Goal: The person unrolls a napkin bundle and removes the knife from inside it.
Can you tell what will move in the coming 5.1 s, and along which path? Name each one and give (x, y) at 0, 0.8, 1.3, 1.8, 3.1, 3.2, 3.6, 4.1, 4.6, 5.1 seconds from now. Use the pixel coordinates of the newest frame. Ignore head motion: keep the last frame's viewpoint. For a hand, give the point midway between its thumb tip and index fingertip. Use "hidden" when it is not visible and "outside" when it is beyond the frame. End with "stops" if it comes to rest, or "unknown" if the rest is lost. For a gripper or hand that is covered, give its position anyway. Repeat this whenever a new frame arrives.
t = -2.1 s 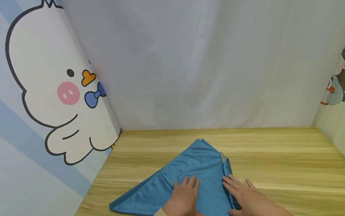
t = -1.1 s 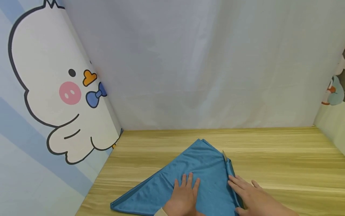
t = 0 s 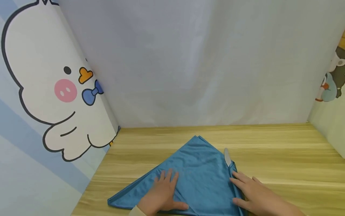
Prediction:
silver table knife: (227, 158) (228, 160) (229, 159) (230, 160) (237, 163) stops
left hand: (182, 183) (171, 187) unknown
right hand: (224, 185) (222, 184) (224, 184) (227, 183) (231, 180) (231, 180) (228, 186) (230, 185) (232, 184) (235, 183)

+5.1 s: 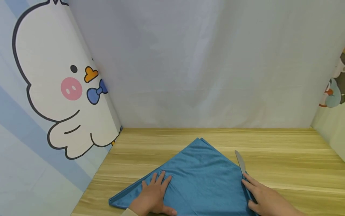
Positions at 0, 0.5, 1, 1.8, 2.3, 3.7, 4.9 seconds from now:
silver table knife: (241, 165) (242, 165) (244, 165) (250, 167) (250, 168) (249, 168) (251, 170)
right hand: (238, 186) (239, 186) (242, 185) (250, 184) (249, 185) (247, 187) (249, 190)

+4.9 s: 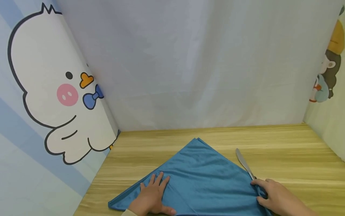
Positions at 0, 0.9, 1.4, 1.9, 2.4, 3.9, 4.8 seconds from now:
silver table knife: (246, 166) (252, 169) (254, 170) (254, 170) (255, 169) (254, 171) (256, 169)
right hand: (245, 186) (254, 185) (257, 184) (256, 185) (254, 191) (259, 193) (254, 189)

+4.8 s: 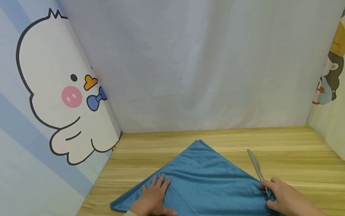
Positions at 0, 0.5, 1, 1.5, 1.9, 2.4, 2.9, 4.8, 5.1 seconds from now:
silver table knife: (258, 171) (260, 170) (264, 170) (264, 171) (264, 173) stops
right hand: (256, 191) (257, 190) (265, 191) (267, 190) (269, 191) (269, 194) (273, 195) (291, 197) (271, 186)

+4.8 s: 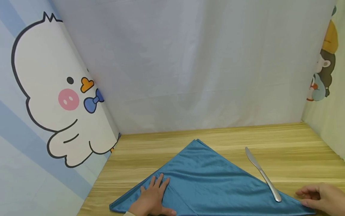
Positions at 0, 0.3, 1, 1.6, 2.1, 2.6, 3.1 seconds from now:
silver table knife: (262, 173) (262, 173) (262, 172) (261, 171) (262, 167) (268, 157) (266, 158)
right hand: (287, 193) (267, 182) (260, 181) (260, 181) (261, 172) (266, 162) (264, 164)

